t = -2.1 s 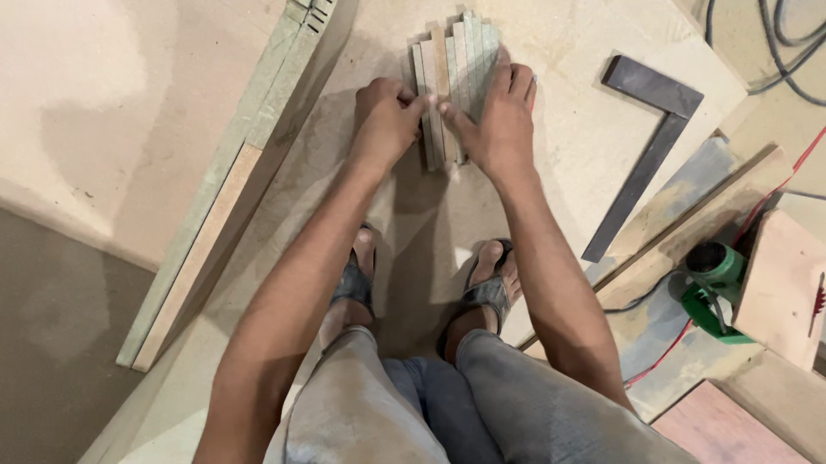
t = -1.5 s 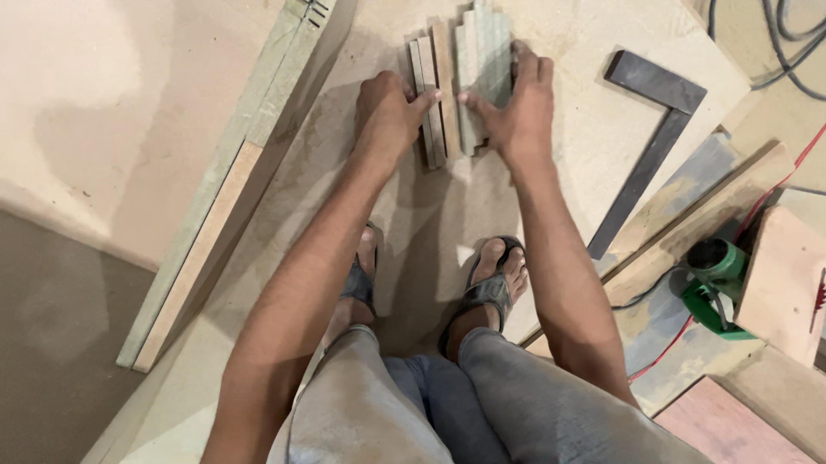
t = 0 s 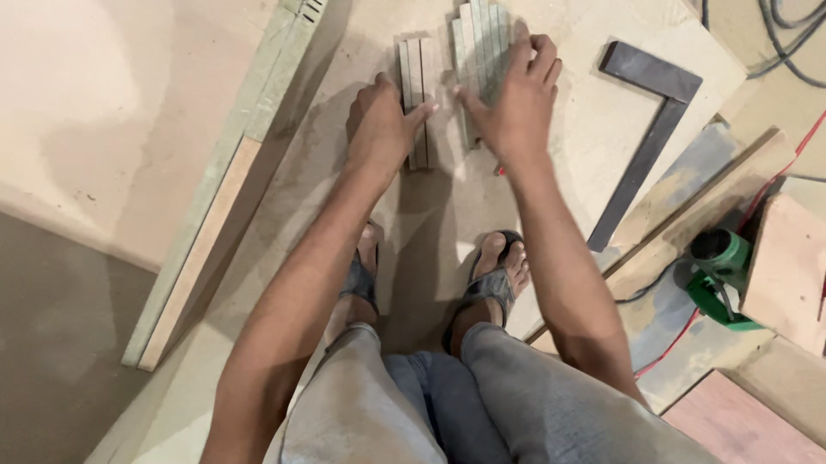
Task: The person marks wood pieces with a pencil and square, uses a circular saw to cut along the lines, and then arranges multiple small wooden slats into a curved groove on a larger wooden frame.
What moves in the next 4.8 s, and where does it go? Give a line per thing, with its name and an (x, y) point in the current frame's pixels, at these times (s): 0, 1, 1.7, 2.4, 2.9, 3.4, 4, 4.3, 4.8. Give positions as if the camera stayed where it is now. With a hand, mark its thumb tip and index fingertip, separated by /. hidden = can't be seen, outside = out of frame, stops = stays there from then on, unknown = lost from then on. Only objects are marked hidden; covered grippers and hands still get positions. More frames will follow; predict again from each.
bundle of greenish wooden slats: (484, 67) (489, 67) (489, 67) (489, 67) (489, 67) (489, 67) (487, 75) (492, 61) (658, 69)
small bundle of pale wooden slats: (412, 103) (430, 94) (430, 94) (447, 72) (403, 97) (393, 84) (401, 93) (390, 85) (394, 44)
tan wooden slat: (430, 101) (440, 94) (495, 78) (524, 79) (446, 119) (409, 98) (413, 99) (399, 89) (391, 99)
left hand: (432, 107)/(393, 100) (429, 32)/(432, 13) (468, 115)/(471, 119) (435, 84)/(398, 73) (400, 112)/(365, 107) (402, 98)/(373, 99) (426, 95)/(378, 77) (417, 92)/(370, 64) (401, 113)/(351, 92)
right hand: (468, 87)/(525, 28) (447, 124)/(450, 100) (504, 72)/(504, 60) (527, 90)/(536, 75) (444, 138)/(455, 124) (415, 120)/(423, 114) (475, 95)/(527, 56) (469, 90)/(529, 49) (622, 99)/(680, 73)

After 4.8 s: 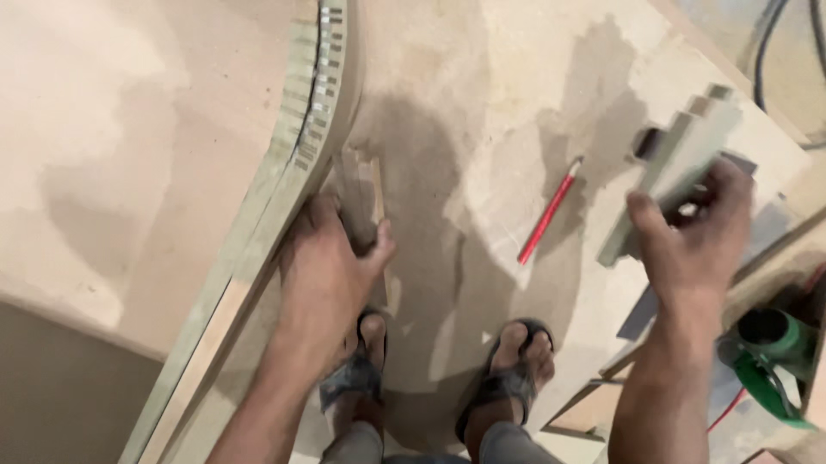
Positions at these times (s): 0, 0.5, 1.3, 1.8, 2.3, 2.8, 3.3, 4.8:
bundle of greenish wooden slats: (671, 170) (471, 162) (460, 172) (466, 160) (478, 148) (510, 61) outside outside
small bundle of pale wooden slats: (361, 213) (408, 170) (389, 212) (423, 159) (437, 165) hidden hidden hidden
tan wooden slat: (378, 213) (423, 156) (424, 158) (436, 145) (453, 142) (466, 38) hidden hidden
left hand: (389, 226)/(337, 204) (429, 156)/(381, 138) (445, 265)/(439, 165) (465, 243)/(462, 155) (437, 147)/(422, 121) (366, 114)/(337, 51) outside outside
right hand: (633, 196)/(697, 171) (446, 190)/(515, 144) (474, 114)/(479, 70) (483, 110)/(478, 76) (499, 150)/(518, 145) (622, 100)/(651, 87) outside outside

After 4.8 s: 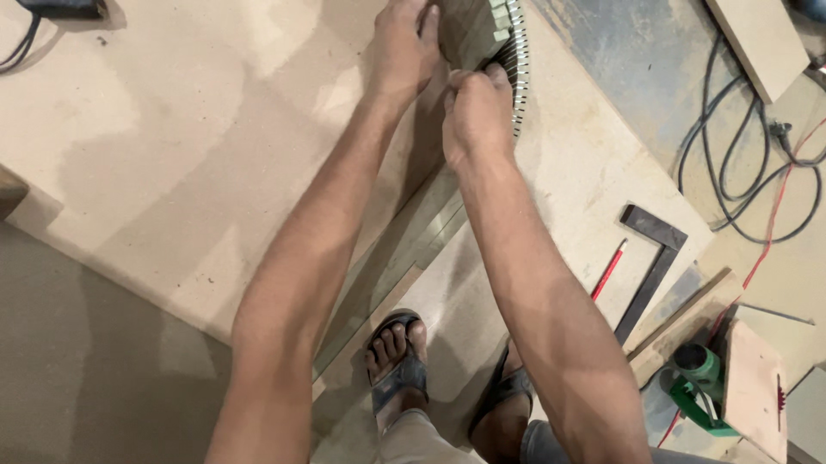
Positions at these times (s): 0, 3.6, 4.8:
bundle of greenish wooden slats: (470, 39) (463, 82) (467, 90)
left hand: (432, 7)/outside (435, 67)/(421, 36) (452, 70)/(455, 47)
right hand: (454, 75)/(467, 65) (470, 30)/(494, 3) (466, 14)/(478, 3)

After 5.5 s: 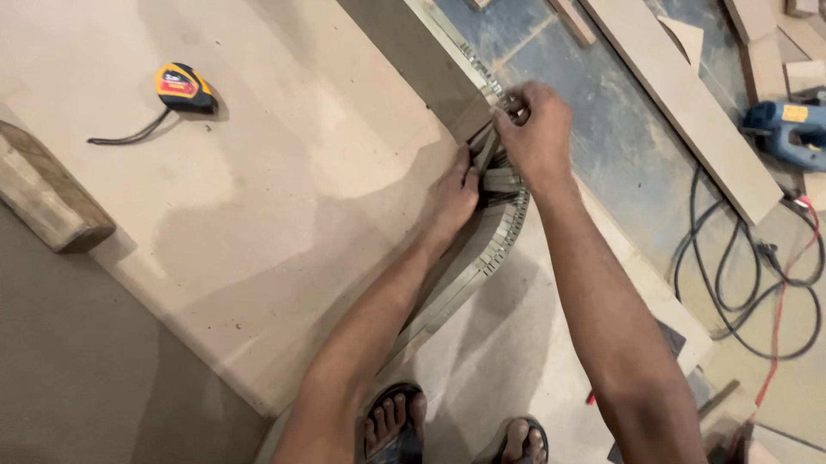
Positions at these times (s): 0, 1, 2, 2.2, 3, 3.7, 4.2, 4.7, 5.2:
bundle of greenish wooden slats: (497, 174) (473, 187) stops
light brown wooden slat: (488, 139) (478, 150) (489, 149) (482, 144) (462, 149) stops
left hand: (472, 169)/(464, 145) (467, 194)/(468, 185) (465, 174)/(464, 153) (468, 174)/(463, 155) (447, 180)/(441, 157) (446, 183)/(441, 156) (440, 196)/(442, 168) (438, 193)/(446, 169) (439, 187)/(439, 163)
right hand: (497, 113)/(512, 96) (499, 132)/(508, 126) (504, 132)/(520, 126) (501, 134)/(510, 134) (482, 141)/(482, 135) stops

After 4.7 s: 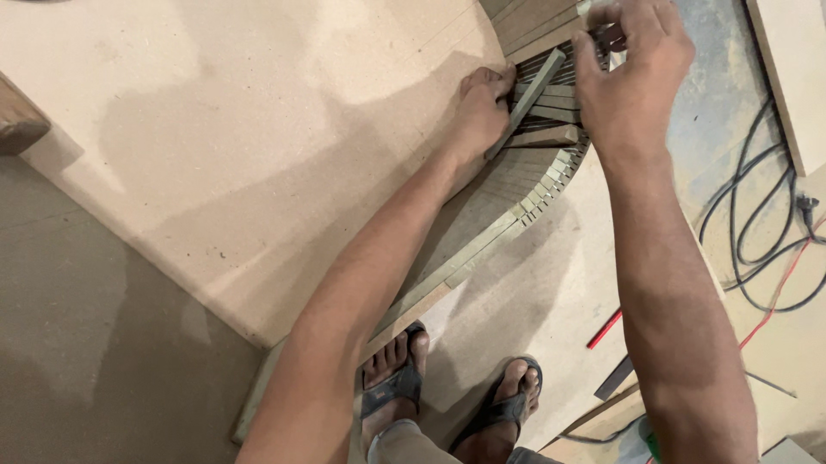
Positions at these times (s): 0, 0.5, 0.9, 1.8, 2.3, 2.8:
left hand: (497, 101)/(514, 69) (501, 93)/(508, 60) (501, 92)/(510, 64) (514, 84)/(510, 55) (501, 75)/(501, 49) (508, 74)/(509, 47)
right hand: (587, 35)/(598, 26) (593, 39)/(589, 24) (588, 40)/(582, 24) (586, 38)/(583, 28) (578, 38)/(583, 28) (586, 35)/(583, 14)

